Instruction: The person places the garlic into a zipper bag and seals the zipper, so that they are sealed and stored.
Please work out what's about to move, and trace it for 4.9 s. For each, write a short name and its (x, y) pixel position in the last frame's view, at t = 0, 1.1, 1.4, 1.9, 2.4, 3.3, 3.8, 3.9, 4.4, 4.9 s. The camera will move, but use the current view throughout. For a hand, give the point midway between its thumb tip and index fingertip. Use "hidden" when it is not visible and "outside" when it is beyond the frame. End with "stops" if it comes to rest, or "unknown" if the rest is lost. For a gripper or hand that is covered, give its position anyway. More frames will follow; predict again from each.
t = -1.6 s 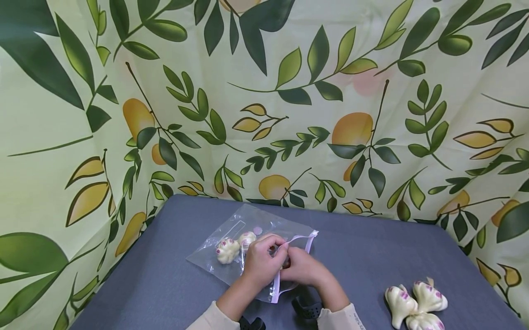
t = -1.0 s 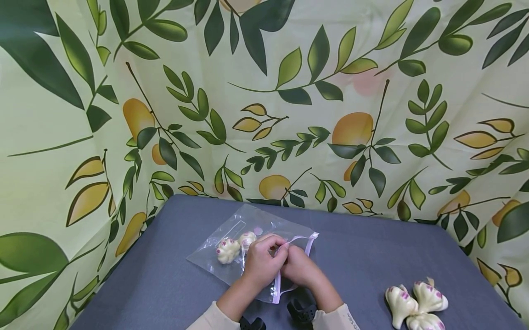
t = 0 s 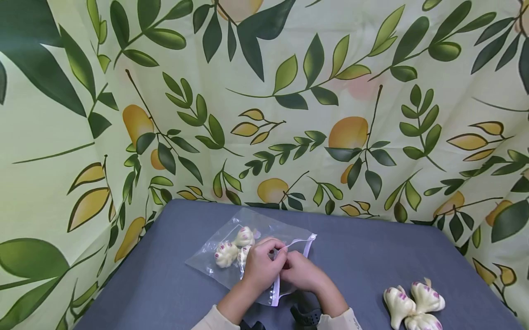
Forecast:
right hand: (278, 274) (397, 264) (392, 269) (384, 269) (378, 267) (376, 269) (370, 267) (371, 266) (379, 264) (380, 269)

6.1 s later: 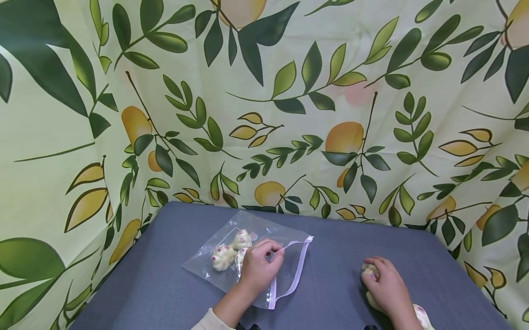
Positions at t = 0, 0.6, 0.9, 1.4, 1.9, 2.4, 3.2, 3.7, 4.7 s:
white and purple garlic bulb: (370, 273) (363, 273) (363, 270) (362, 267) (360, 265) (351, 264) (338, 267) (313, 271) (291, 282)
right hand: (371, 271) (363, 273) (362, 271) (362, 268) (360, 266) (352, 266) (341, 269) (316, 274) (294, 285)

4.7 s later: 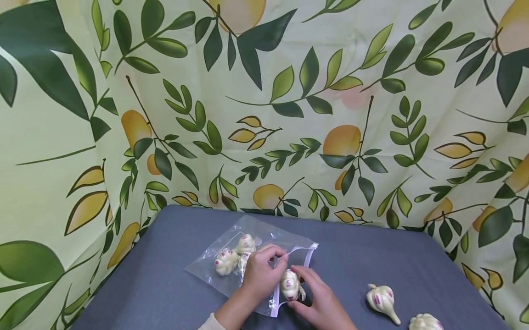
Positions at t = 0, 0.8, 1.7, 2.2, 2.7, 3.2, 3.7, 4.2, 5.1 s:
white and purple garlic bulb: (290, 284) (294, 282) (246, 265) (243, 263) (240, 262) (239, 263) (239, 262) (238, 259) (238, 255)
right hand: (293, 287) (294, 284) (279, 275) (280, 266) (278, 270) stops

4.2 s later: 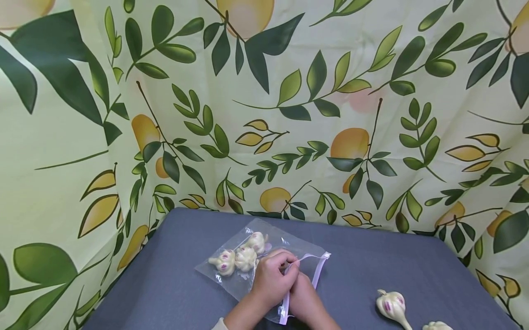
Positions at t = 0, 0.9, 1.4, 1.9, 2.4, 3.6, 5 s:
white and purple garlic bulb: (392, 304) (392, 304) (392, 304) (392, 304) (392, 304) (380, 303) (347, 284)

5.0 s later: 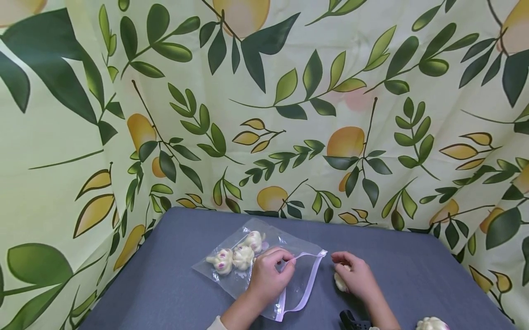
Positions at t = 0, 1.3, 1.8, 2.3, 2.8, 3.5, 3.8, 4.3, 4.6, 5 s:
white and purple garlic bulb: (343, 280) (342, 278) (338, 271) (333, 270) (334, 271) (333, 269) (336, 267) (339, 265) (340, 262) (351, 261)
right hand: (339, 263) (340, 268) (332, 267) (326, 269) (330, 263) (328, 267) (330, 268) (338, 266) (340, 263) (354, 261)

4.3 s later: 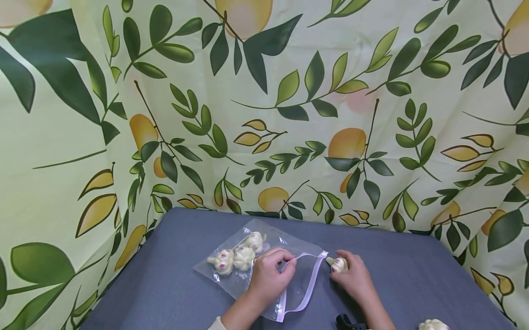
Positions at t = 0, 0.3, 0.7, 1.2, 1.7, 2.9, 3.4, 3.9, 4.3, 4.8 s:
white and purple garlic bulb: (340, 266) (341, 264) (352, 262) (367, 261) (350, 259) (325, 278) (295, 277) (244, 271) stops
right hand: (339, 267) (341, 264) (355, 262) (372, 262) (354, 260) (325, 279) (291, 278) unknown

